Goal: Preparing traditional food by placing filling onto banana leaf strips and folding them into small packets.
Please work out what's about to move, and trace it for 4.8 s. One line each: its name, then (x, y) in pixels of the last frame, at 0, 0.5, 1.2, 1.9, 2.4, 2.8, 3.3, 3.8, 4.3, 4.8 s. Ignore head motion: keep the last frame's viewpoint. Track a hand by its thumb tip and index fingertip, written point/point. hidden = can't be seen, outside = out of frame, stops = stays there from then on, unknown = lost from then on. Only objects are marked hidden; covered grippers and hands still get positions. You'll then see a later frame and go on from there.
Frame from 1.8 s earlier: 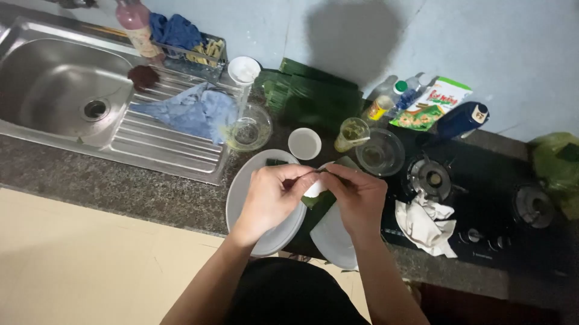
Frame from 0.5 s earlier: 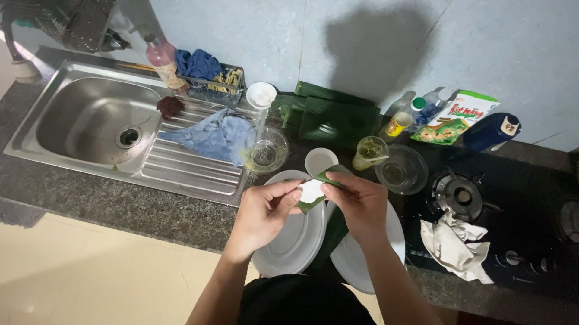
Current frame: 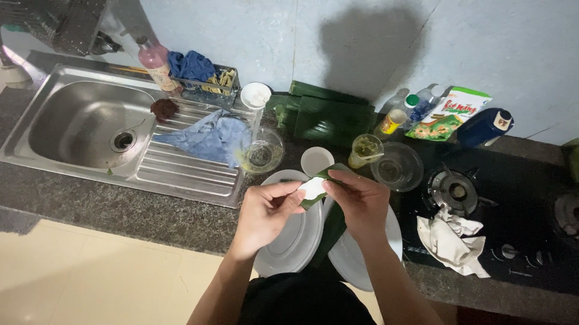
banana leaf strip: (326, 181) (331, 185) (335, 192) (336, 192) (341, 193) (341, 195) (344, 196) (340, 196) (340, 194) (353, 190)
white dough piece: (313, 188) (320, 191) (323, 199) (324, 198) (327, 203) (326, 210) (327, 209) (323, 210) (326, 208) (344, 217)
left hand: (305, 193)/(310, 181) (315, 199)/(318, 187) (327, 213)/(327, 199) (326, 207)/(326, 196) (327, 205)/(325, 192) (327, 203)/(328, 198) (327, 206)/(334, 203) (323, 204)/(328, 203) (322, 204)/(329, 203) (333, 208)/(345, 211)
right hand: (326, 184)/(331, 172) (334, 190)/(341, 176) (336, 204)/(341, 183) (336, 208)/(342, 185) (342, 212)/(346, 188) (335, 217)/(340, 187) (337, 216)/(343, 185) (332, 217)/(334, 190) (334, 214)/(339, 183) (357, 193)/(348, 169)

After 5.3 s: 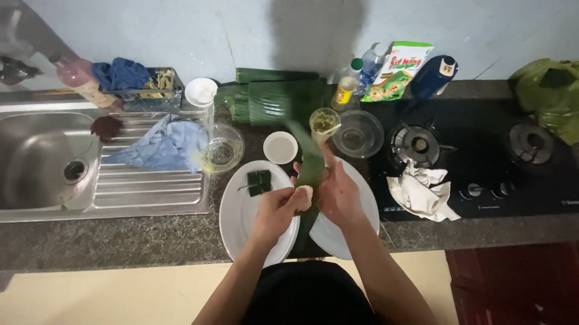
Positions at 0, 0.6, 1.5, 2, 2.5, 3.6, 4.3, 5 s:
banana leaf strip: (311, 167) (308, 187) (354, 213) (376, 185) (401, 157) (368, 123) (372, 116) (365, 122)
white dough piece: (304, 196) (320, 208) (341, 223) (363, 199) (390, 171) (358, 136) (363, 128) (356, 134)
white plastic spoon: (329, 131) (329, 131) (329, 131) (329, 131) (327, 122) (334, 114) (316, 118) (325, 110)
left hand: (299, 190)/(304, 200) (296, 199)/(287, 195) (279, 208)/(286, 202) (330, 140)/(326, 131) (327, 116)/(324, 117) (328, 110)/(332, 107) (299, 120)/(295, 115) (303, 121)/(300, 118)
right hand: (339, 161)/(319, 141) (320, 174)/(292, 173) (372, 204)/(364, 189) (391, 176)/(376, 165) (418, 149)/(401, 138) (378, 112)/(357, 112) (379, 87)/(372, 104) (379, 109)/(360, 108)

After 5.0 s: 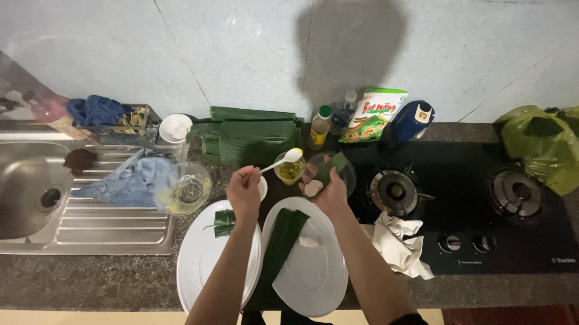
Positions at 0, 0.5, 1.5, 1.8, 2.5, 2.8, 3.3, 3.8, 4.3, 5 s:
banana leaf strip: (323, 176) (317, 194) (284, 220) (284, 223) (290, 241) (312, 230) (300, 241) (280, 256) (287, 257) (267, 268)
white dough piece: (313, 188) (297, 203) hidden hidden hidden hidden (279, 245) (256, 265) (265, 266) (253, 273)
white plastic spoon: (281, 162) (271, 210) hidden hidden hidden hidden (248, 323) (177, 314) outside outside
left hand: (256, 175)/(253, 171) (236, 218)/(260, 218) (225, 262)/(240, 276) (224, 262)/(237, 277) (245, 276)/(272, 291) (262, 285)/(294, 298) outside outside outside outside
right hand: (336, 164)/(319, 160) (337, 193)/(324, 172) (306, 221)/(287, 192) (305, 228)/(299, 196) (301, 240)/(284, 213) (305, 236)/(293, 212) (343, 244)/(317, 221) (325, 249)/(295, 228) (324, 250)/(293, 223) (296, 245)/(267, 226)

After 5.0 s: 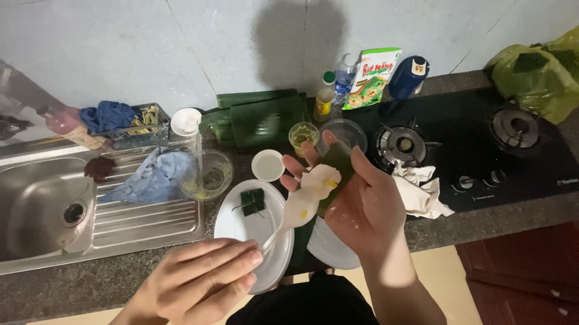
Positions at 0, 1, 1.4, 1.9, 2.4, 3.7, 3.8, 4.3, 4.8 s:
banana leaf strip: (333, 173) (306, 184) (301, 188) (284, 195) (282, 197) (289, 192) (289, 192) (293, 194) (284, 192)
white dough piece: (321, 181) (294, 197) (290, 204) (275, 213) (274, 214) (277, 205) (278, 204) (283, 204) (275, 198)
white plastic spoon: (288, 223) (244, 176) (249, 188) (232, 199) (226, 199) (240, 194) (235, 189) (220, 202) (227, 185)
left hand: (253, 281)/(252, 277) (192, 177)/(197, 175) (186, 195)/(189, 206) (174, 200)/(170, 204) (165, 198)/(160, 201) (200, 194)/(196, 182) (195, 187)/(190, 176) (171, 198)/(161, 186) (186, 180)/(178, 167)
right hand: (355, 148)/(327, 138) (327, 158)/(298, 148) (318, 158)/(289, 149) (293, 172)/(267, 156) (292, 175)/(266, 158) (307, 171)/(289, 157) (307, 171)/(288, 156) (310, 175)/(292, 160) (299, 177)/(282, 164)

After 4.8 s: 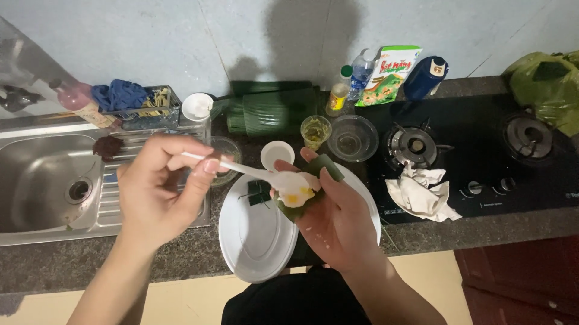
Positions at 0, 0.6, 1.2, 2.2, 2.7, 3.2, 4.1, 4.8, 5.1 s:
banana leaf strip: (308, 185) (308, 182) (309, 186) (311, 196) (303, 205) (299, 204) (303, 193) (402, 173) (394, 181)
white dough piece: (298, 190) (302, 187) (300, 192) (299, 202) (291, 209) (289, 207) (291, 197) (391, 174) (384, 182)
white plastic spoon: (255, 172) (254, 177) (263, 176) (268, 181) (259, 199) (251, 196) (261, 175) (305, 128) (312, 128)
left hand: (214, 164)/(207, 151) (212, 165)/(208, 155) (223, 160)/(218, 155) (223, 174)/(214, 165) (217, 195)/(211, 182) (206, 184)/(200, 176) (221, 163)/(220, 158) (289, 124)/(289, 122) (302, 124)/(296, 117)
right hand: (324, 171)/(307, 156) (323, 166)/(306, 152) (320, 172)/(302, 158) (319, 184)/(300, 167) (303, 193)/(292, 178) (302, 191)/(287, 175) (317, 179)/(295, 166) (442, 163)/(407, 150) (442, 166)/(392, 151)

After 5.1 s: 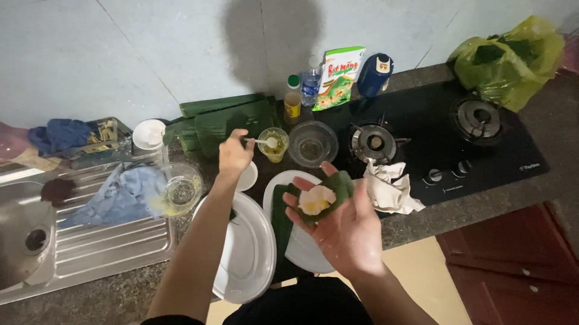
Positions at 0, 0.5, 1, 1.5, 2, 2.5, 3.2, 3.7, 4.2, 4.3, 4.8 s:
banana leaf strip: (326, 197) (272, 215) (270, 181) (248, 183) (246, 236) (244, 242) (261, 210) (250, 218) (248, 214) stops
white dough piece: (317, 200) (261, 226) (258, 228) (257, 223) hidden hidden hidden hidden hidden hidden hidden
white plastic spoon: (263, 142) hidden hidden hidden (255, 158) stops
left hand: (251, 140)/(245, 133) (267, 147)/(259, 190) (264, 185)/(255, 189) (241, 212)/(225, 224) (237, 218)/(253, 224) (232, 221)/(250, 223) (261, 214)/(255, 210) (252, 218)/(241, 228) (246, 213)/(246, 199) stops
right hand: (363, 179)/(325, 165) (299, 189)/(251, 187) (294, 190)/(246, 197) (281, 184)/(248, 190) (279, 193)/(261, 184) (279, 194)/(260, 187) (283, 191)/(261, 182) (264, 201)/(263, 194) (267, 200)/(261, 202) (266, 199)/(261, 201) (260, 204)/(257, 204)

